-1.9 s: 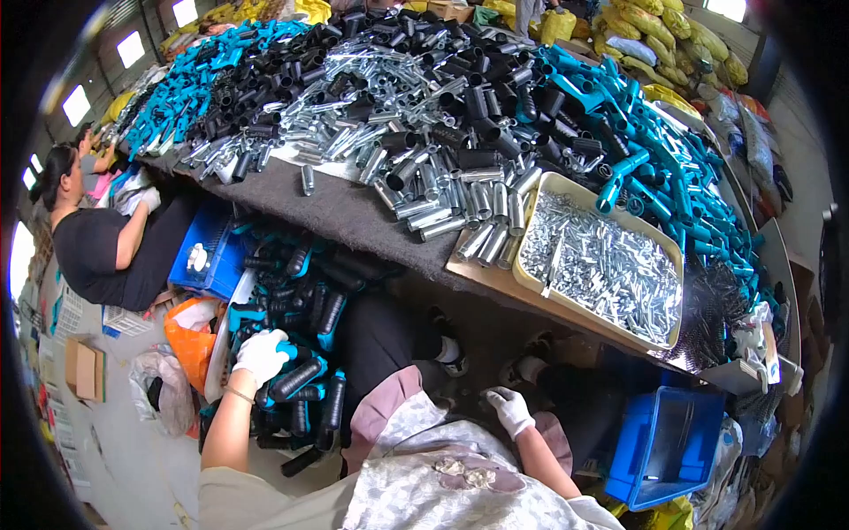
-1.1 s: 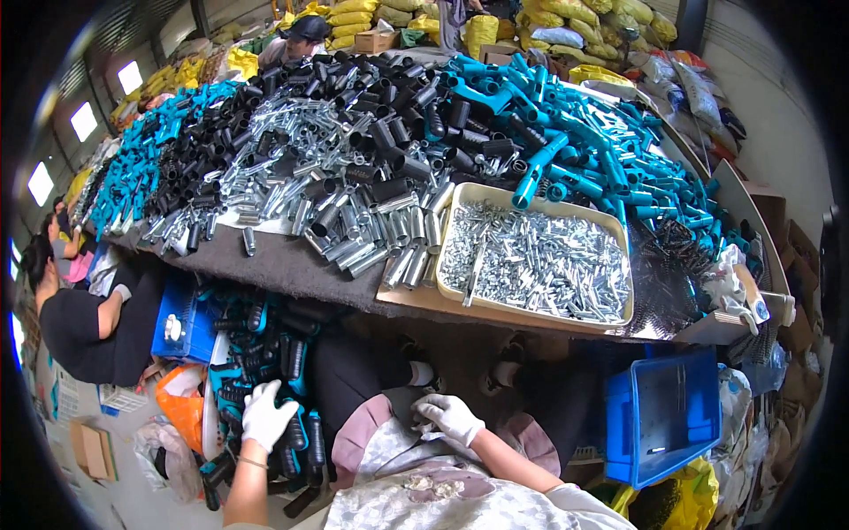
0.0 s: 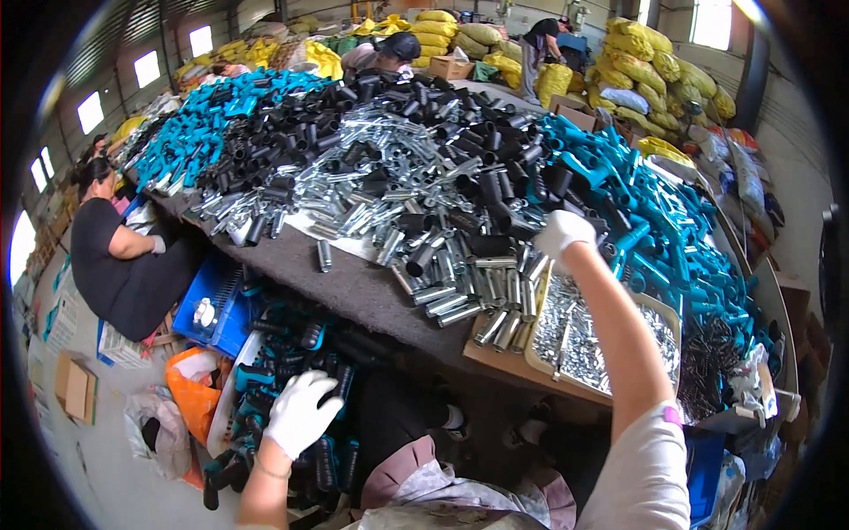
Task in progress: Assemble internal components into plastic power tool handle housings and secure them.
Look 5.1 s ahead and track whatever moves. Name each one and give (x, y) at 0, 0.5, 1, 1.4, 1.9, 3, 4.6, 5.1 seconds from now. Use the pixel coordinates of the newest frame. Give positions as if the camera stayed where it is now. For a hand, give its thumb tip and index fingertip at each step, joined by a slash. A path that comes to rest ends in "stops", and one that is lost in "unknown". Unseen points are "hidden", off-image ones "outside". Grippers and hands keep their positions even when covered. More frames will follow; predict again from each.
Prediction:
short steel sleeve: (324, 256) (321, 255) (498, 453) (499, 496) (468, 446) (541, 479) (542, 458) (467, 437)
flat metal lever: (544, 260) (547, 381) (512, 432) (470, 499) (476, 445) (499, 476) (500, 467) (429, 451)
dark coil spring: hidden hidden hidden hidden hidden (537, 476) (544, 446) (469, 418)
metal plunger with thin rod: hidden hidden hidden hidden hidden hidden (594, 475) (487, 470)
left hand: (338, 403)/(331, 385) (331, 261)/(316, 258) (470, 485)/(475, 454) (493, 504)/(500, 479) (481, 457)/(465, 432) (502, 490)/(520, 459) (506, 485)/(510, 455) (439, 461)/(437, 436)
right hand: (544, 239)/(551, 238) (546, 391)/(544, 377) (469, 469)/(484, 439) (563, 283)/(558, 278) (601, 307)/(597, 303) (525, 484)/(521, 462) (620, 477)/(623, 462) (484, 478)/(475, 461)

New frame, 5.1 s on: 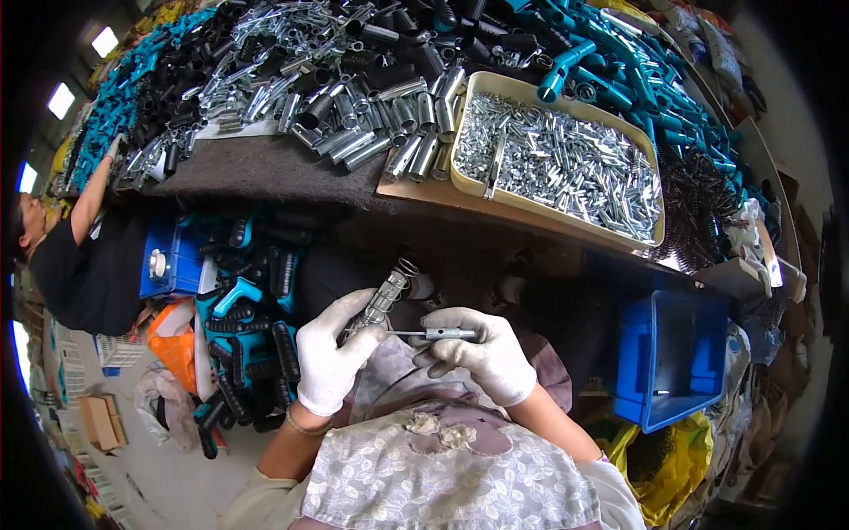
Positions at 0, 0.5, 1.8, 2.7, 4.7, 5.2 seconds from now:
teal plastic handle housing: (562, 70) (562, 70) (562, 70) (562, 70) (463, 368) (469, 342)
short steel sleeve: (390, 289) (416, 316) (443, 335) (454, 322) hidden hidden
flat metal lever: (365, 319) (379, 337) (405, 351) (417, 337) (415, 376) hidden
dark coil spring: (405, 269) (438, 304) (465, 327) (473, 314) hidden hidden
metal plunger with thin rod: (440, 334) (508, 306) hidden hidden hidden hidden
left hand: (377, 330)/(372, 299) (398, 351)/(391, 314) (421, 362)/(418, 333) (434, 350)/(431, 327) (450, 401)/(459, 351) (466, 373)/(472, 321)
right hand: (437, 345)/(425, 324) (517, 312)/(513, 306) (475, 358)/(467, 330) (624, 108)/(618, 103) (478, 376)/(473, 354) (534, 163)/(530, 161)

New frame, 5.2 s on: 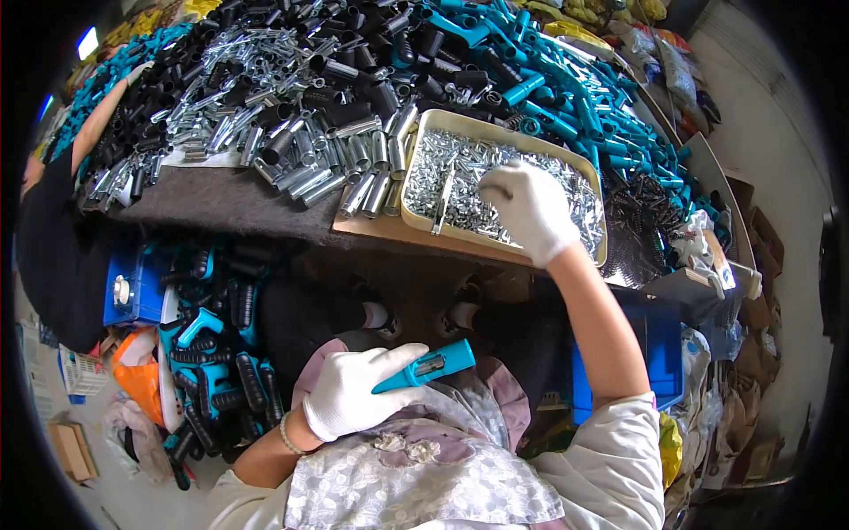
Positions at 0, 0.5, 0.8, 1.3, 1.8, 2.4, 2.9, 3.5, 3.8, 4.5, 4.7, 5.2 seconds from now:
teal plastic handle housing: (424, 367) (418, 360) (411, 362) (408, 363) (410, 375) (407, 358) (413, 365) (416, 399) (411, 378) (397, 352) (401, 358) (390, 367)
small steel pin: hidden hidden (469, 270) (422, 353) (426, 366) (472, 357) (474, 396) (505, 366) (521, 349) (470, 373) (482, 361) hidden
left hand: (424, 395)/(425, 347) (409, 386)/(410, 341) (403, 383)/(406, 341) (411, 380)/(412, 340) (410, 395)/(413, 354) (396, 386)/(397, 343) (401, 395)/(411, 348) (409, 441)/(421, 393) (392, 414)/(417, 366) (393, 384)/(408, 338) (398, 389)/(410, 343) (403, 391)/(408, 347)
right hand: (481, 198)/(477, 196) (511, 179)/(515, 172) (485, 262)/(483, 257) (434, 353)/(434, 343) (437, 363)/(437, 354) (482, 347)/(474, 344) (483, 396)/(475, 387) (498, 414)/(499, 404) (536, 351)/(512, 344) (482, 371)/(471, 365) (492, 360)/(483, 354) (428, 377)/(427, 365)

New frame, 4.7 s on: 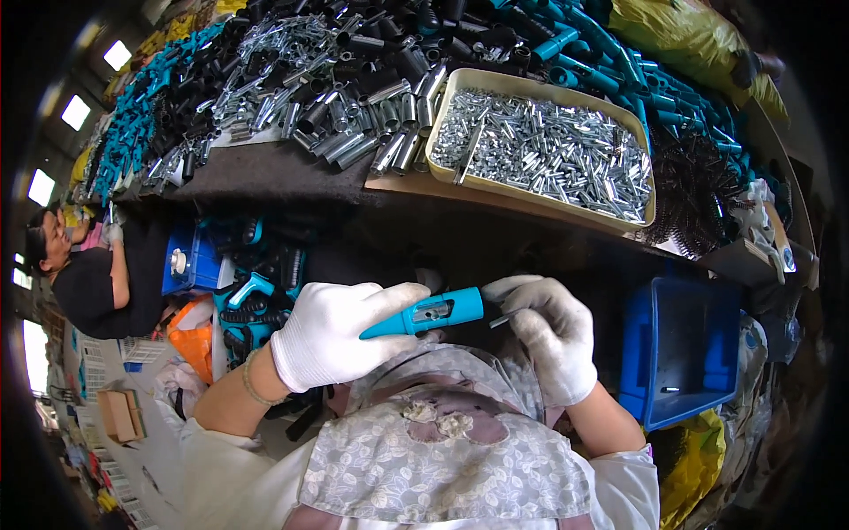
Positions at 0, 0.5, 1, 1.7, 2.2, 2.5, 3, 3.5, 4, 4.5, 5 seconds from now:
teal plastic handle housing: (424, 314) (408, 324) (422, 348) (429, 341) (433, 341) (435, 336) (417, 331) (421, 333) (434, 322) (452, 334) (463, 328)
small steel pin: (501, 319) hidden hidden hidden hidden hidden (429, 326) (435, 322) (491, 275) hidden hidden
left hand: (411, 342)/(423, 294) (418, 346)/(425, 300) (420, 363)/(429, 326) (419, 359)/(428, 320) (415, 357)/(429, 320) (418, 352)/(430, 312) (419, 351)/(429, 305) (421, 351)/(428, 307) (422, 351)/(427, 304) (432, 357)/(444, 309) (434, 352)/(449, 305)
right hand: (512, 319)/(503, 312) (439, 331)/(438, 317) (441, 366)/(453, 333) (443, 360)/(455, 327) (446, 364)/(456, 330) (447, 360)/(453, 327) (450, 345)/(446, 326) (454, 330)/(452, 317) (494, 282)/(495, 275) (461, 337)/(458, 320) (464, 334)/(459, 322)

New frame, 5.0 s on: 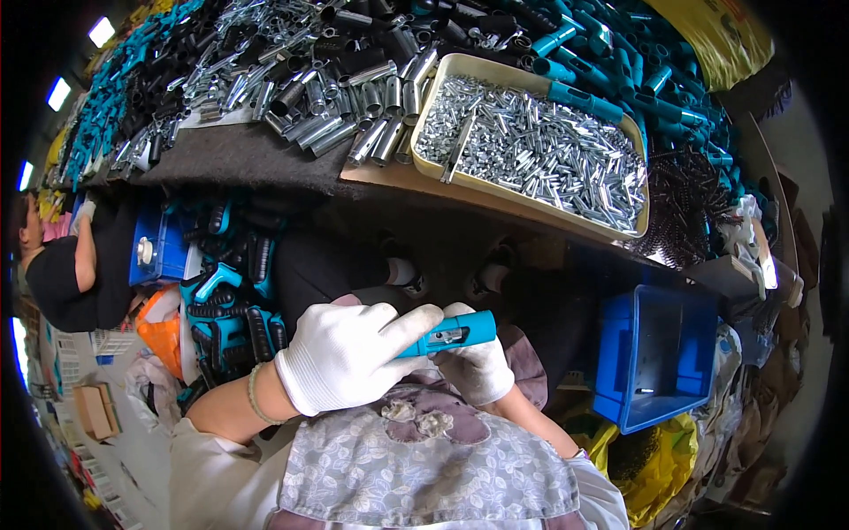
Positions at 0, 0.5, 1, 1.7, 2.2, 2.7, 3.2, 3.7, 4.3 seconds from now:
teal plastic handle housing: (444, 335) (446, 343) (439, 351) (452, 324) (436, 228) (447, 239) (422, 245) (411, 249) (404, 252)
left hand: (415, 362)/(432, 315) (414, 364)/(434, 320) (422, 372)/(436, 327) (411, 357)/(423, 307) (411, 269)/(421, 251) (419, 269)/(430, 261) (393, 277)/(405, 282) (392, 294)/(402, 262) (393, 290)/(400, 264)
right hand: (444, 340)/(439, 326) (439, 340)/(429, 329) (430, 348)/(429, 330) (470, 336)/(461, 296) (652, 122)/(691, 117) (629, 115)/(667, 108) (630, 119)/(663, 111) (622, 118)/(638, 104) (636, 113)/(675, 103)

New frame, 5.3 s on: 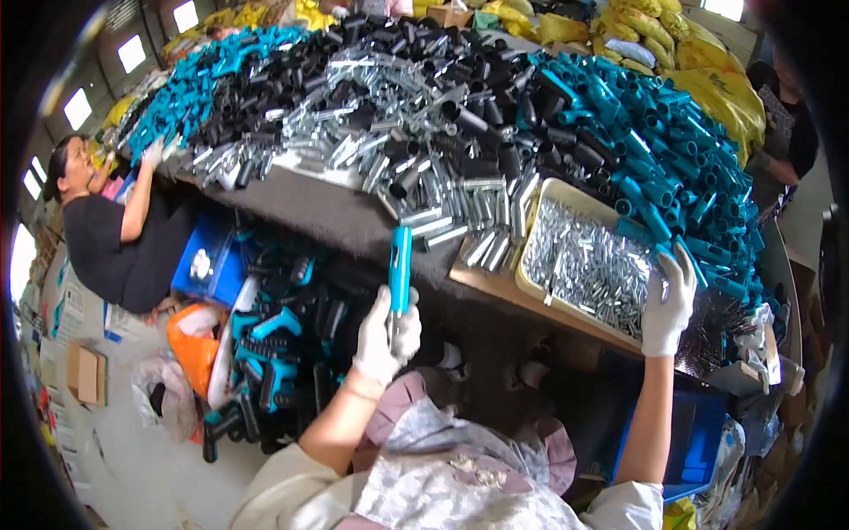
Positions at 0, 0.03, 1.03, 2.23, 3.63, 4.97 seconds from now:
teal plastic handle housing: (399, 272) (400, 277) (397, 266) (453, 398) (489, 387) (497, 402)
left hand: (375, 292)/(413, 301) (377, 294)/(415, 304) (377, 280)/(406, 285) (435, 412)/(446, 372) (467, 405)/(478, 371) (481, 425)/(494, 367)
right hand: (657, 275)/(663, 256) (657, 277)/(664, 258) (668, 274)/(673, 255) (469, 415)/(468, 382) (559, 316)/(553, 316) (532, 375)/(533, 357)

